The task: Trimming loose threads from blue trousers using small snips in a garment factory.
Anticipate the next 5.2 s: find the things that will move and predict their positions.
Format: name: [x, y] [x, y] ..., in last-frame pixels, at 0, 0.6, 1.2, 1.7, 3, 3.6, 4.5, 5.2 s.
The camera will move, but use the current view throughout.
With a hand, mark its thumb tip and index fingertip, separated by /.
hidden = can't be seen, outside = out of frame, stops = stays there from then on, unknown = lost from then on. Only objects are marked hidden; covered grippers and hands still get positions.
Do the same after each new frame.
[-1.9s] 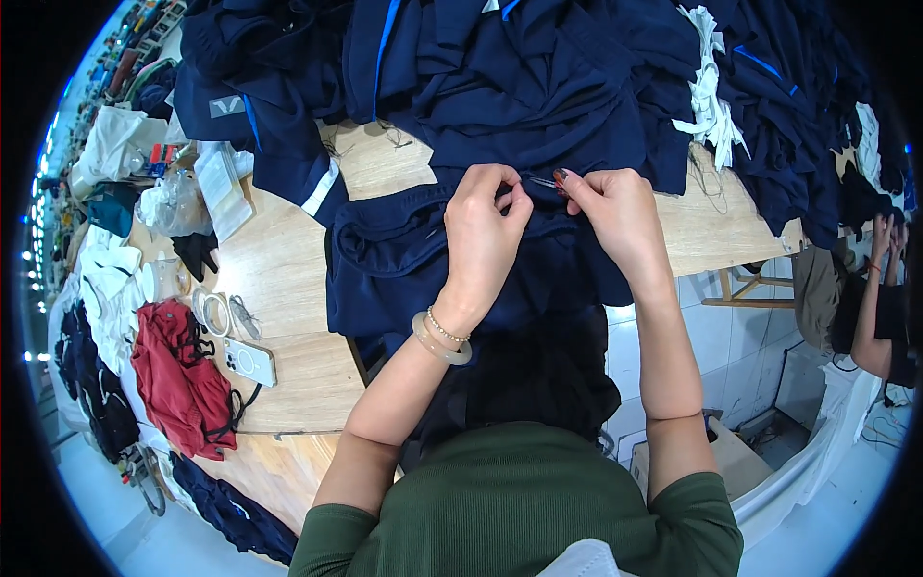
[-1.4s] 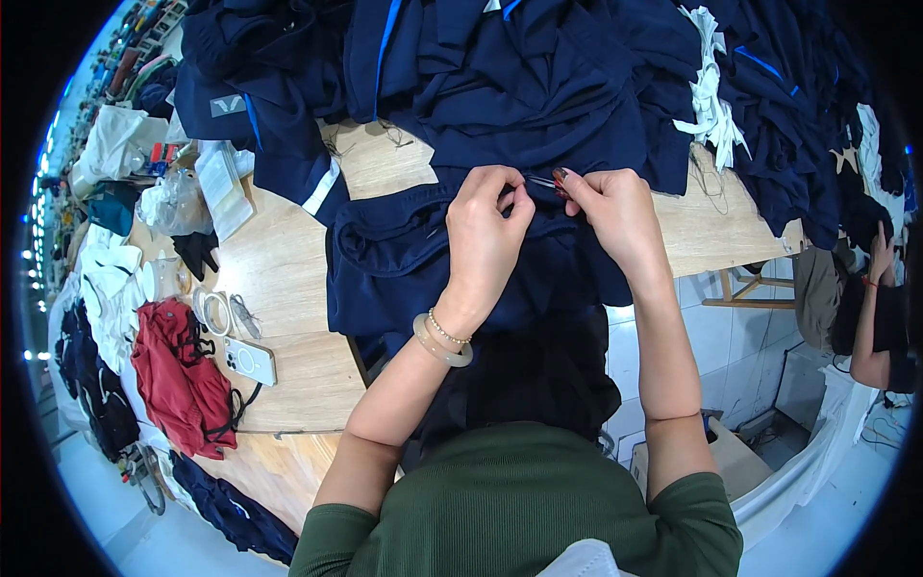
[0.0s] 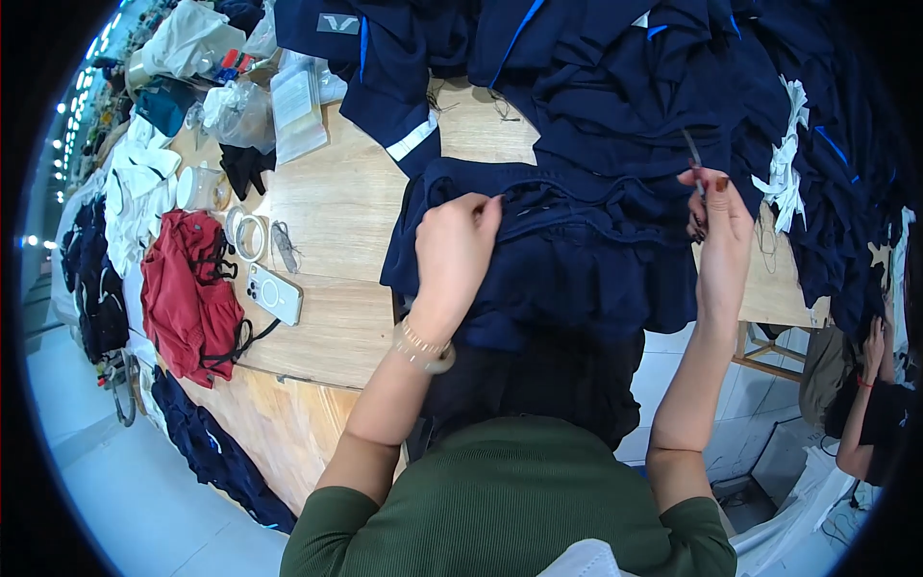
red-handled thread snips: [697, 166] [541, 160] [548, 158] [549, 154] [521, 181] [719, 166] [664, 223] [661, 217]
left hand: [493, 206]/[486, 212] [487, 188]/[487, 160] [510, 198]/[499, 172] [489, 184]/[491, 184] [500, 201]/[498, 200] [517, 275]/[514, 267] [563, 218]/[568, 210] [568, 224]/[569, 220]
right hand: [713, 175]/[685, 178] [546, 172]/[546, 158] [555, 175]/[555, 167] [548, 171]/[552, 164] [529, 175]/[550, 189] [727, 168]/[704, 171] [634, 223]/[640, 233] [636, 219]/[640, 226]

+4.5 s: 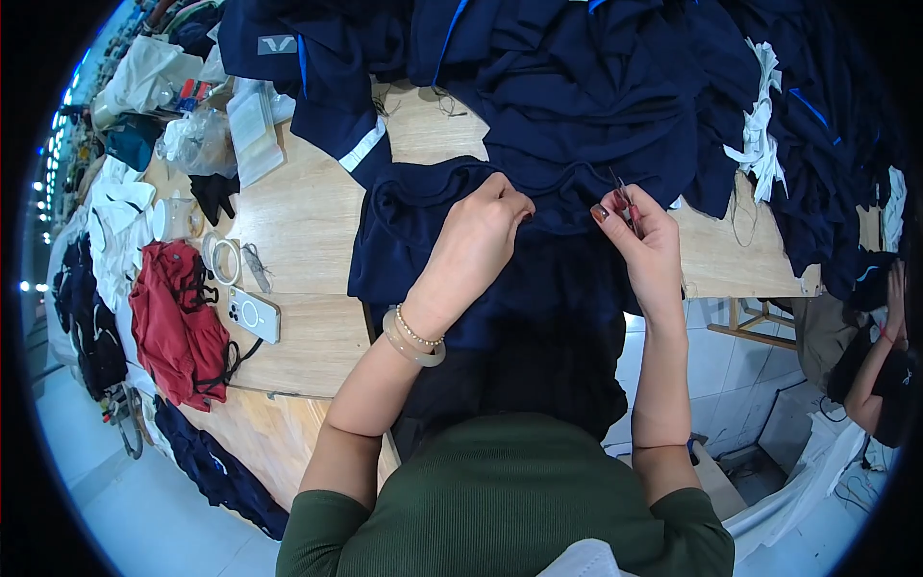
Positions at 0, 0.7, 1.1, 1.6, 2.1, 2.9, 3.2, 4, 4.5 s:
red-handled thread snips: [626, 205] [622, 199] [606, 179] [603, 181] [591, 191] [571, 215] [575, 210] [602, 153] [603, 129]
left hand: [520, 210]/[524, 202] [526, 215]/[527, 211] [523, 210]/[520, 202] [523, 219]/[526, 215] [521, 216]/[520, 208] [519, 211]/[520, 199] [509, 197]/[511, 186] [548, 206]/[550, 194] [289, 203]/[297, 196]
right hand: [593, 208]/[602, 217] [594, 204]/[601, 210] [611, 184]/[607, 192] [609, 188]/[605, 193] [599, 193]/[602, 198] [556, 224]/[587, 219] [562, 207]/[588, 207] [616, 153]/[596, 174] [616, 125]/[597, 148]

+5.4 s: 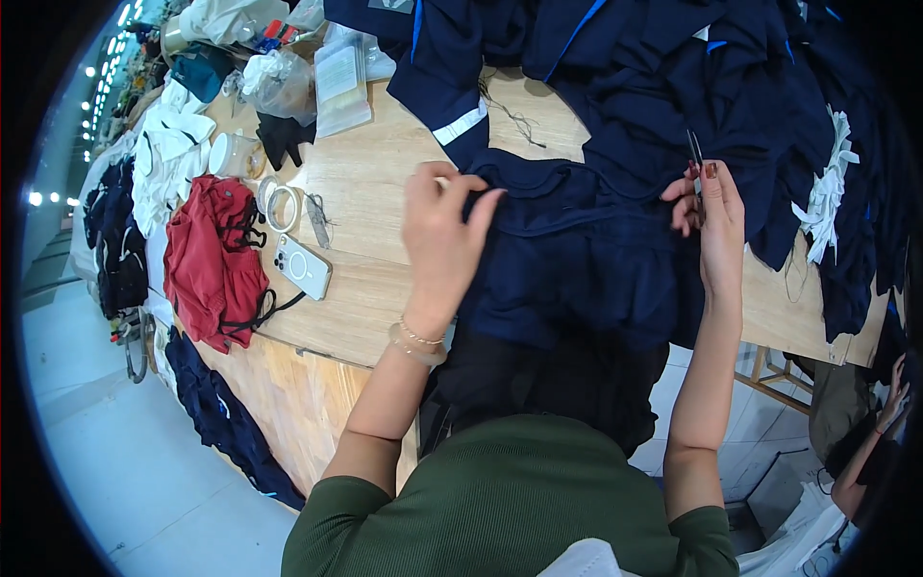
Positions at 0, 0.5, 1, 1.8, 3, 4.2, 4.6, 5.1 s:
red-handled thread snips: [698, 166] [598, 176] [565, 192] [557, 196] [536, 163] [520, 202] stops
left hand: [479, 190]/[467, 183] [493, 196]/[491, 191] [479, 205]/[476, 205] [502, 192]/[480, 203] [490, 197]/[480, 174] [488, 213]/[489, 209] stops
right hand: [709, 163]/[686, 176] [603, 182]/[595, 194] [564, 178]/[558, 201] [556, 184]/[550, 207] [521, 185]/[525, 172] [523, 193]/[538, 221] [514, 193]/[533, 221] [516, 192]/[532, 218]

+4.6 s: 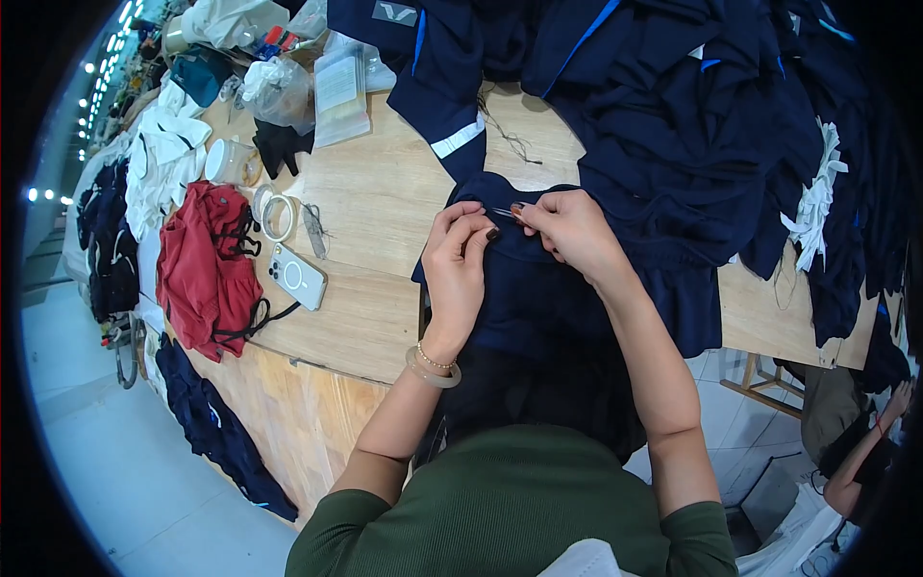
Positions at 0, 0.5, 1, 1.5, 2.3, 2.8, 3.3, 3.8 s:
red-handled thread snips: [512, 213] [511, 211] [558, 184] [775, 253] [754, 246] [588, 179] [585, 165] [583, 169]
left hand: [484, 229]/[485, 224] [482, 232]/[486, 226] [489, 279]/[497, 285] [426, 179]/[437, 195] [524, 214]/[522, 170] [528, 215]/[526, 201] [530, 184]/[534, 176] [534, 193]/[538, 182]
right hand: [511, 206]/[529, 235] [513, 205]/[528, 231] [566, 177]/[559, 199] [768, 236]/[753, 251] [728, 229]/[724, 227] [580, 184]/[581, 169] [566, 190]/[559, 183] [566, 191]/[561, 183]

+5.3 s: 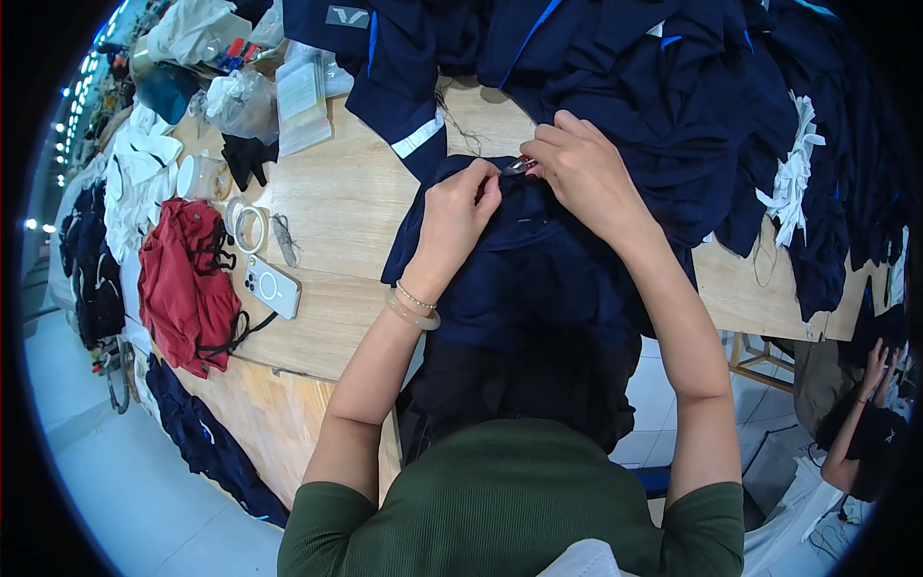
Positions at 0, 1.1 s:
red-handled thread snips: [522, 166] [765, 241]
left hand: [494, 180]/[490, 174] [354, 182]/[360, 165]
right hand: [537, 167]/[537, 161] [747, 223]/[733, 234]

